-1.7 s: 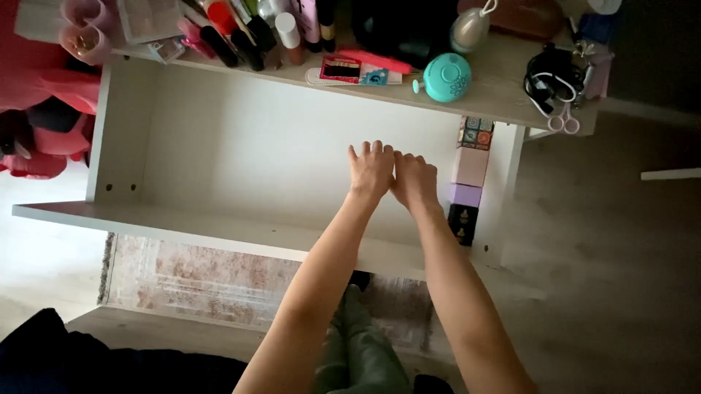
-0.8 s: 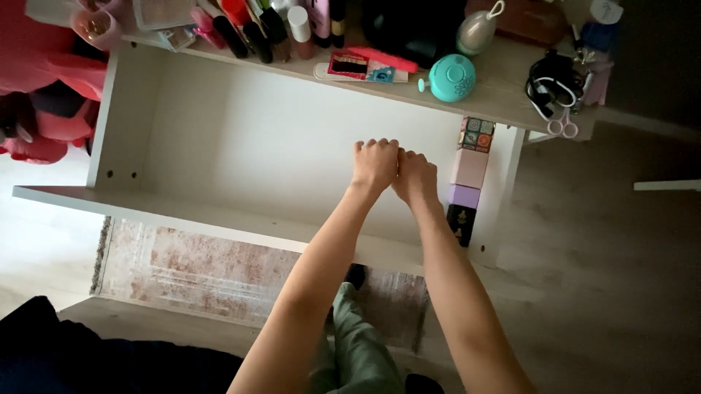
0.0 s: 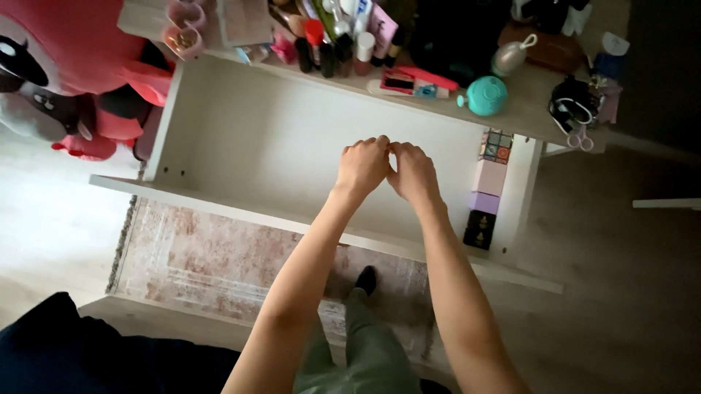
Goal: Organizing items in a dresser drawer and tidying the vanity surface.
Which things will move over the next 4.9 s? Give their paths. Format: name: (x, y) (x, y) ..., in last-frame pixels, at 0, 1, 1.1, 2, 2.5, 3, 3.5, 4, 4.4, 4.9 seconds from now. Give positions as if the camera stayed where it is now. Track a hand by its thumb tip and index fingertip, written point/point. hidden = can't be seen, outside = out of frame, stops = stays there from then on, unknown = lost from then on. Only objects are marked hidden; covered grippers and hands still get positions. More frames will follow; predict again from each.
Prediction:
white toilet paper roll: hidden outside outside (217, 46) (322, 143) (329, 176) (323, 176) (314, 166) (299, 165) (296, 163)
left hand: (383, 153)/(382, 150) outside outside (193, 36)/(198, 33) (295, 130)/(300, 119) (339, 158)/(328, 166) (338, 145)/(333, 159) (326, 136)/(321, 149) (331, 131)/(314, 146) (336, 130)/(314, 146)
right hand: (391, 167)/(390, 150) (235, 70)/(234, 53) (243, 72)/(244, 58) (219, 72)/(258, 18) (346, 134)/(335, 134) (384, 157)/(383, 156) (414, 158)/(412, 173) (442, 160)/(438, 174) (422, 169)/(434, 170) (334, 176)/(330, 163)

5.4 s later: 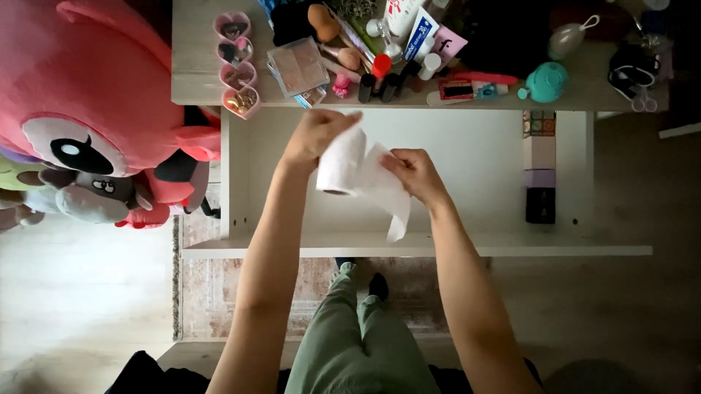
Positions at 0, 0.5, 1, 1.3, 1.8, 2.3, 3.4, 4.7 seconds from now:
white toilet paper roll: (341, 162) (246, 81) (172, 57) (167, 49) stops
strip of white toilet paper: (388, 192) (386, 185) (376, 179) (375, 178) (399, 154) (411, 157) (451, 153) (462, 137)
left hand: (361, 120)/(341, 142) (229, 33)/(212, 53) (183, 44)/(173, 48) (200, 67)/(175, 55) (372, 161)/(379, 164) (405, 164)/(412, 153) (435, 175)/(431, 146) (451, 156)/(448, 130)
right hand: (381, 158)/(385, 174) (387, 152)/(389, 168) (381, 147)/(380, 163) (385, 146)/(385, 158) (372, 192)/(369, 177) (454, 147)/(420, 171) (455, 171)/(468, 153) (472, 147)/(484, 129)

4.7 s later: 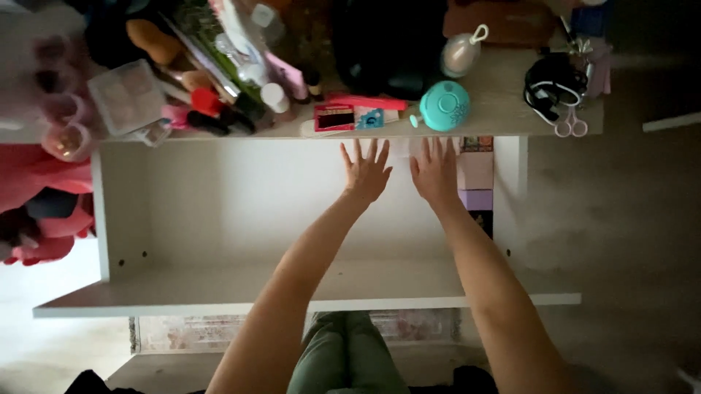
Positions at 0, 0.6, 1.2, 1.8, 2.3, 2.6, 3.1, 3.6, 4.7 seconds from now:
strip of white toilet paper: (400, 149) (391, 130) stops
lilac spiral-handled makeup brush: (210, 49) (210, 49) (210, 49) (210, 49) (218, 28) (213, 22) outside (333, 148) (411, 157)
left hand: (391, 169)/(386, 140) (317, 180)/(313, 154) (167, 118)/(151, 101) (141, 64)/(134, 51) (153, 65)/(147, 54) (154, 66)/(149, 57) (156, 69)/(146, 58) (297, 144)/(287, 112) (366, 162)/(381, 152)
right hand: (411, 159)/(424, 139) (338, 178)/(332, 162) (200, 124)/(184, 103) (251, 32)/(252, 32) (265, 41)/(266, 39) (256, 35)/(261, 31) outside (373, 143)/(375, 129) (445, 157)/(431, 149)

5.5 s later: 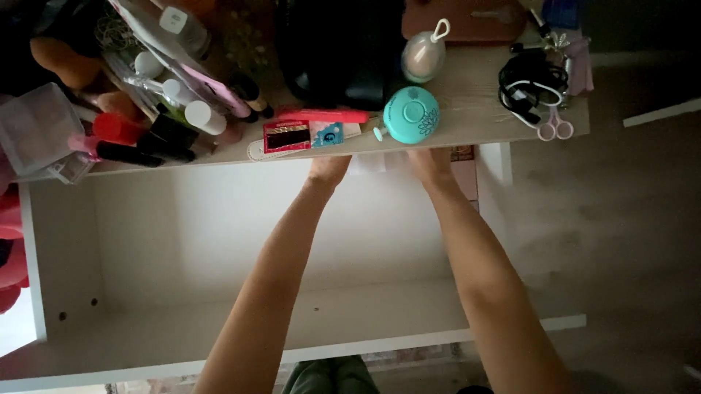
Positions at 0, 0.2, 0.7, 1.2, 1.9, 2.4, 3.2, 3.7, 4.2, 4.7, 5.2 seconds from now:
thin wooden stick: hidden hidden hidden hidden hidden hidden hidden hidden (141, 14) (245, 136) (315, 204)
left hand: (346, 143)/(346, 142) (350, 147)/(347, 143) (338, 155)/(340, 144) (329, 183)/(336, 155) (145, 176)/(115, 134) (154, 79)/(155, 64) (144, 65)/(151, 60) (139, 62)/(143, 51) (131, 55)/(129, 49) (175, 98)/(173, 90) (306, 219)/(308, 182)
right hand: (411, 130)/(412, 122) (406, 127)/(409, 118) (421, 151)/(416, 146) (349, 190)/(353, 153) (173, 173)/(142, 135) (180, 48)/(190, 43) (196, 52)/(202, 39) (190, 15)/(196, 17) (169, 22)/(174, 10) (214, 101)/(231, 90) (300, 200)/(311, 192)

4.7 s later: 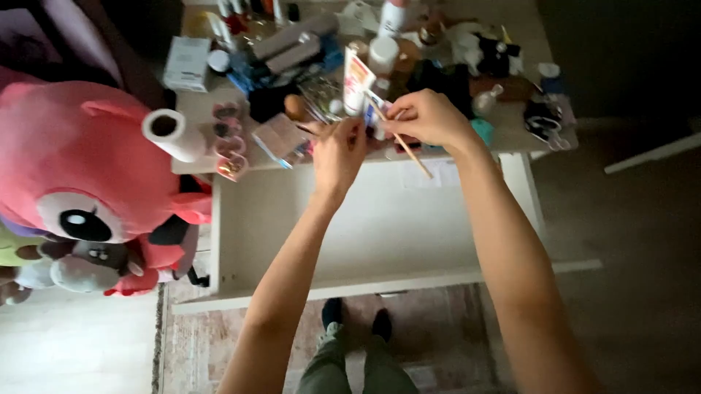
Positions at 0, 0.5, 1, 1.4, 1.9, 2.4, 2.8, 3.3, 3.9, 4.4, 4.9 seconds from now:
thin wooden stick: (402, 142) (411, 197) (415, 169) (500, 153) (487, 147) (491, 151) (496, 155) (502, 161) stops
slim white makeup brush: hidden hidden hidden hidden hidden hidden (317, 121) (317, 121) (319, 120) (313, 93) (413, 161)
left hand: (363, 127)/(360, 124) (404, 208)/(404, 186) (419, 190)/(412, 181) (443, 183)/(439, 177) (434, 177)/(433, 172) (404, 146)/(399, 139) (312, 133)/(308, 130) (296, 141)/(292, 138) (299, 142)/(297, 138) (296, 127)/(285, 113) (400, 174)/(399, 163)
right hand: (385, 128)/(386, 125) (406, 191)/(410, 189) (415, 172)/(418, 170) (498, 147)/(501, 146) (487, 146)/(491, 144) (453, 77)/(460, 81) (326, 111)/(326, 111) (332, 120)/(332, 118) (339, 128)/(338, 121) (340, 82)/(341, 76) (425, 159)/(425, 148)

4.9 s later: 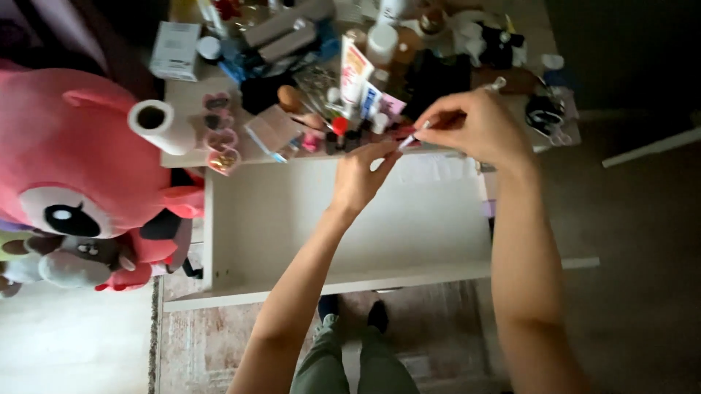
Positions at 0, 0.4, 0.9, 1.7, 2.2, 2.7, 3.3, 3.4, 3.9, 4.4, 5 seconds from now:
slim white makeup brush: (409, 140) (448, 204) (441, 188) hidden hidden hidden hidden hidden hidden hidden hidden
thin silver makeup brush: hidden hidden hidden hidden hidden hidden (323, 104) (323, 104) (323, 104) (317, 100) (309, 76)
left hand: (396, 154)/(394, 143) (421, 208)/(423, 203) (412, 192)/(415, 190) (393, 193)/(394, 188) (403, 187)/(405, 183) (405, 175)/(409, 166) (340, 132)/(340, 122) (324, 125)/(323, 118) (300, 118)/(302, 107) (299, 116)/(301, 106) (304, 107)/(301, 88)
right hand: (421, 137)/(421, 126) (474, 207)/(472, 200) (465, 186)/(467, 185) (453, 176)/(453, 172) (446, 190)/(449, 188) (416, 173)/(416, 168) (352, 129)/(355, 124) (341, 111)/(344, 108) (335, 105)/(332, 106) (334, 109)/(334, 101) (341, 89)/(340, 82)

